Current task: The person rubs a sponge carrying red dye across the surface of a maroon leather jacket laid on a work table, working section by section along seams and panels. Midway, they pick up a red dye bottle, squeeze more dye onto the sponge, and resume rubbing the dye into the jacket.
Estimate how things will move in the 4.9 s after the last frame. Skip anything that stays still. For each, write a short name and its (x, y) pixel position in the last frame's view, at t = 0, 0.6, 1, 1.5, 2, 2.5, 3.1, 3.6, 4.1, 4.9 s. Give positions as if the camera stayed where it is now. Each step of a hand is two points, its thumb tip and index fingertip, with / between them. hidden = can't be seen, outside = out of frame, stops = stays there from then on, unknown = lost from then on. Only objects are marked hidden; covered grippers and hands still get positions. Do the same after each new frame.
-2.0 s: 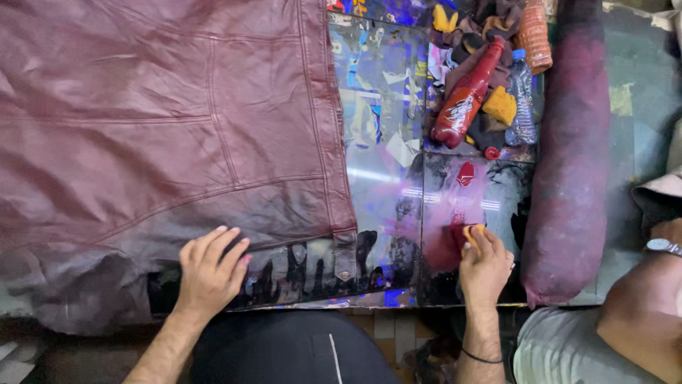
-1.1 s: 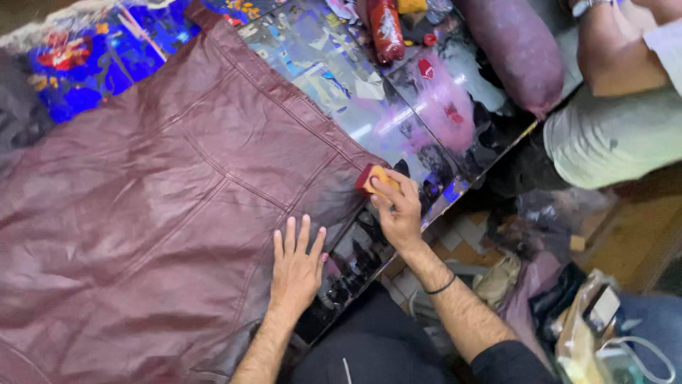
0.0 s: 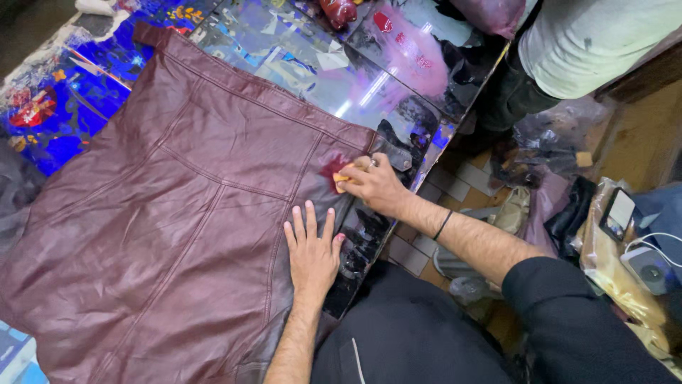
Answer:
orange sponge with red dye-stained face: (342, 179) (351, 154) (314, 149) (316, 152) (339, 161) (326, 122) (315, 139) (334, 134) (318, 135) (312, 142)
left hand: (343, 236)/(331, 209) (346, 250)/(331, 219) (343, 248)/(330, 217) (341, 245)/(328, 215) (342, 246)/(329, 215) (342, 245)/(328, 215) (342, 246)/(327, 216) (330, 227)/(316, 207) (326, 228)/(312, 207) (325, 236)/(311, 214)
right hand: (356, 177)/(345, 174) (348, 168)/(341, 162) (324, 149)/(320, 140) (329, 151)/(323, 144) (351, 169)/(341, 161) (330, 139)/(322, 135) (321, 147)/(317, 139) (337, 138)/(335, 126) (322, 139)/(320, 133) (313, 156)/(313, 150)

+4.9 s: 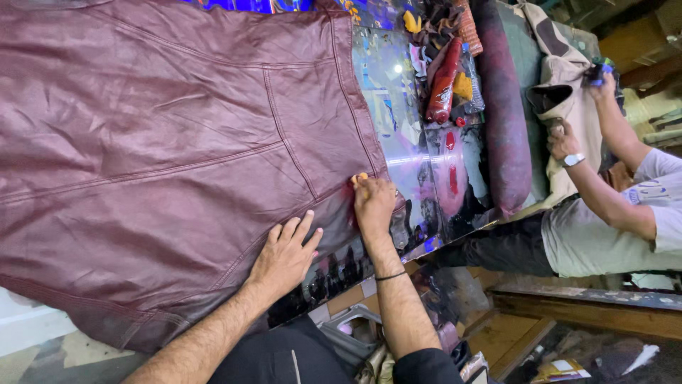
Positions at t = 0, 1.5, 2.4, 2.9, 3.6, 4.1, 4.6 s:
orange sponge with red dye-stained face: (360, 179) (345, 191) (318, 203) (325, 202) (345, 191) (372, 179) (370, 191)
left hand: (317, 256)/(319, 230) (284, 269)/(286, 238) (289, 262)/(290, 236) (298, 245)/(300, 222) stops
right hand: (352, 189)/(355, 185) (344, 199)/(346, 191) (326, 208)/(328, 199) (325, 218)/(315, 203) (336, 205)/(332, 195) (363, 188)/(360, 181) (366, 203)/(364, 195)

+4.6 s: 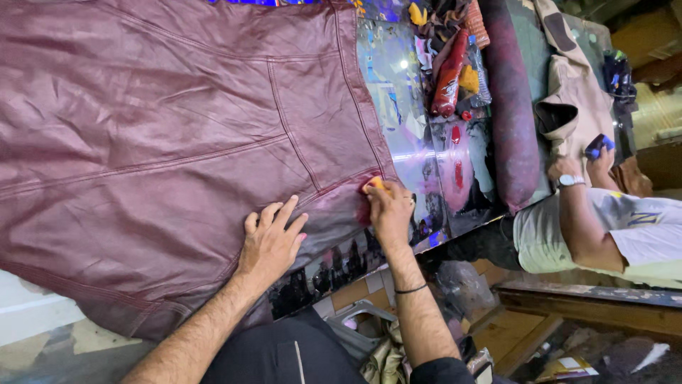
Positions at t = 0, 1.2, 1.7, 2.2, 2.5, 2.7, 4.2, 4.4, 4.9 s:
orange sponge with red dye-stained face: (374, 185) (332, 249) (367, 227) (376, 198) (362, 186) (346, 192) (364, 177) (346, 187) (378, 171)
left hand: (305, 240)/(304, 216) (302, 265)/(299, 222) (303, 265)/(299, 223) stops
right hand: (371, 197)/(368, 189) (345, 254)/(341, 245) (373, 235)/(369, 226) (370, 215)/(365, 206) (361, 204)/(352, 196) (353, 204)/(342, 199) (359, 189)/(361, 181) (349, 196)/(348, 188) (370, 183)/(368, 175)

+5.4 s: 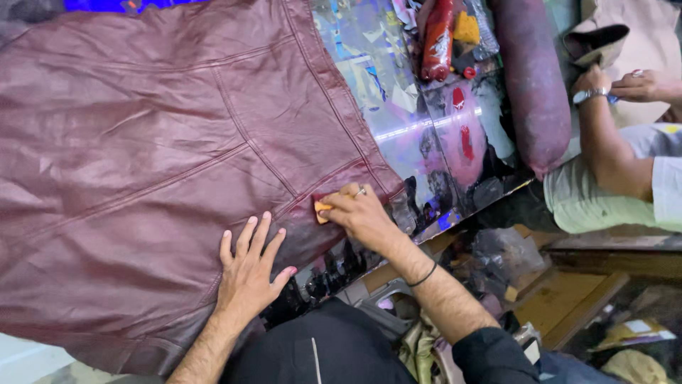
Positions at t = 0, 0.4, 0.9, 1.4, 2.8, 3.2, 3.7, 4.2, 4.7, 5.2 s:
orange sponge with red dye-stained face: (322, 210) (368, 197) (344, 198) (338, 215) (468, 106) (477, 138) (467, 154) (379, 249) (314, 288) (289, 268)
left hand: (294, 271)/(281, 230) (291, 273)/(280, 233) (289, 276)/(277, 235) (291, 272)/(279, 231) (291, 283)/(262, 259) (275, 289)/(258, 268) (260, 316)/(274, 269) (258, 318)/(279, 277) (274, 298)/(271, 266) (263, 299)/(241, 249)
right hand: (351, 203)/(337, 198) (371, 215)/(360, 206) (359, 206)/(346, 196) (348, 220)/(338, 211) (465, 116)/(468, 108) (469, 148)/(472, 139) (465, 155)/(472, 144) (397, 248)/(378, 237) (322, 297)/(325, 277) (297, 276)/(294, 265)

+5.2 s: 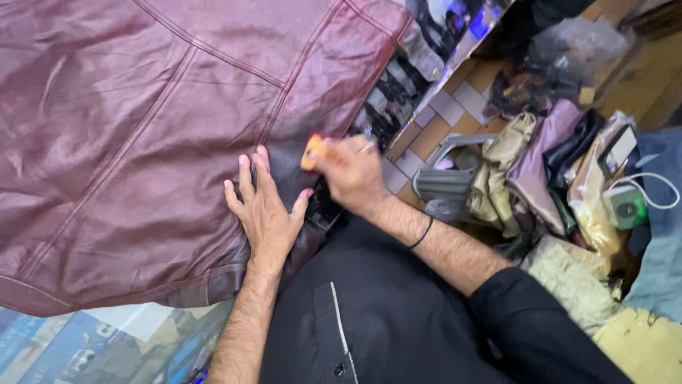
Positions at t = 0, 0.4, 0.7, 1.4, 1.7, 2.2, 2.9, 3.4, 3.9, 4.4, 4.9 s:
orange sponge with red dye-stained face: (317, 153) (325, 117) (312, 109) (333, 144) (340, 108) (320, 95) (288, 96) (297, 88) (273, 133) (261, 156) (282, 147)
left hand: (308, 193)/(256, 155) (309, 193)/(256, 155) (310, 192)/(257, 155) (311, 192)/(259, 153) (312, 192)/(258, 153) (306, 192)/(255, 138) (308, 192)/(245, 139) (308, 191)/(245, 139) (307, 192)/(241, 139) (297, 194)/(223, 150) (300, 196)/(225, 151)
right hand: (329, 158)/(319, 147) (322, 142)/(310, 131) (313, 130)/(303, 123) (332, 160)/(321, 152) (331, 130)/(326, 122) (313, 120)/(306, 113) (290, 114)/(285, 108) (294, 113)/(286, 103) (284, 140)/(274, 130) (277, 157)/(262, 147) (290, 163)/(276, 153)

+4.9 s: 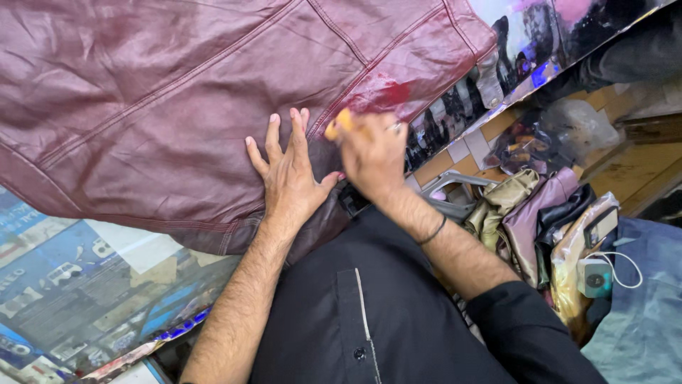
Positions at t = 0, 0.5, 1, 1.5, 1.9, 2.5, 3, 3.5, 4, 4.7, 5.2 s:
orange sponge with red dye-stained face: (342, 125) (389, 80) (423, 80) (386, 124) (343, 139) (358, 159) (358, 160) (361, 160) (361, 164) (339, 183) (351, 137)
left hand: (339, 178)/(292, 109) (340, 178)/(291, 109) (341, 178)/(296, 111) (341, 181)/(299, 116) (340, 178)/(300, 114) (328, 170)/(295, 106) (335, 191)/(298, 107) (325, 195)/(300, 107) stops
right hand: (343, 143)/(336, 129) (372, 101)/(369, 91) (406, 102)/(405, 92) (378, 147)/(368, 139) (365, 138)/(352, 132) (377, 162)/(366, 156) (370, 166)/(361, 159) (366, 177)/(354, 171) (363, 181)/(351, 174) (354, 184)/(339, 178) (355, 158)/(343, 149)

